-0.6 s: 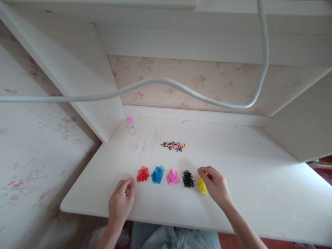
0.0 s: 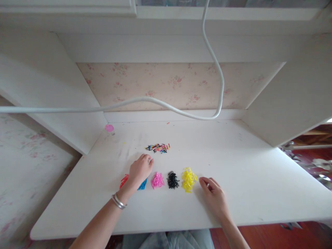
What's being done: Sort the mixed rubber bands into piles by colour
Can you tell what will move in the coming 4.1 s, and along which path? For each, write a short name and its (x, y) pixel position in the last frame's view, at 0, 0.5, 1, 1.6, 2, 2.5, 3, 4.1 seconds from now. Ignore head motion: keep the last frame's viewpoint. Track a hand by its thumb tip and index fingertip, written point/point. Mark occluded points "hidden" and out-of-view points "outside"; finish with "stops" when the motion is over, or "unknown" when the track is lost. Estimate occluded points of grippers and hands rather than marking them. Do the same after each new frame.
black rubber band: hidden hidden (155, 155) (171, 166) (174, 174) hidden hidden hidden
left hand: (152, 160)/(150, 159) (157, 150)/(156, 151) (152, 151)/(152, 152) (168, 163)/(168, 166) (172, 173)/(171, 178) (138, 195)/(130, 210) (136, 197)/(131, 211) (138, 198)/(132, 212)
right hand: (201, 180)/(198, 182) (202, 180)/(199, 182) (202, 180)/(198, 182) (202, 180)/(199, 183) (202, 181)/(198, 183) (185, 167)/(182, 170) (154, 154)/(155, 154) (181, 173)/(177, 173)

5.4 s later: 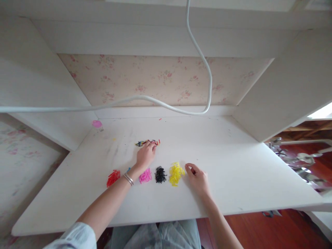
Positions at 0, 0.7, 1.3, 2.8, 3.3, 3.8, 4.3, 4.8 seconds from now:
black rubber band: hidden hidden hidden (152, 149) (156, 153) (161, 171) (157, 173) hidden
left hand: (155, 147)/(156, 147) (160, 169)/(161, 170) (150, 181)/(153, 177) (128, 196)/(131, 190) stops
right hand: (187, 167)/(185, 167) (186, 168)/(185, 168) (183, 162)/(182, 164) (155, 149)/(153, 150) (159, 154)/(159, 156) (163, 175)/(160, 175) (159, 175)/(159, 180) (167, 175)/(165, 176)

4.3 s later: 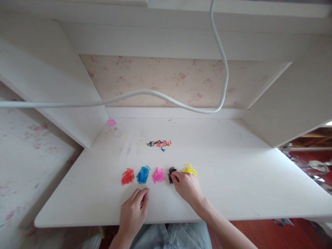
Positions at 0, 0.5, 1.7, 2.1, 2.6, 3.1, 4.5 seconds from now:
black rubber band: hidden hidden hidden hidden (172, 163) (172, 170) hidden
left hand: (146, 195)/(149, 191) (146, 194)/(149, 189) (161, 149)/(161, 148) (157, 147)/(156, 147) (170, 164)/(169, 166) (171, 172)/(169, 177) (133, 192)/(135, 187)
right hand: (174, 175)/(173, 180) (183, 176)/(180, 177) (199, 175)/(195, 176) (198, 175)/(195, 175) (198, 176)/(195, 176) (198, 175)/(194, 176) (156, 159)/(158, 164)

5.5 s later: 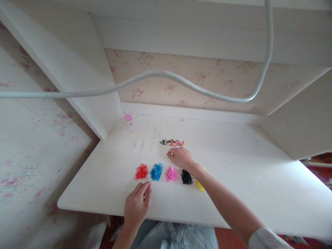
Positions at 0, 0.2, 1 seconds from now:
right hand: (170, 154)/(169, 155) (181, 150)/(180, 149) (179, 146)/(176, 145)

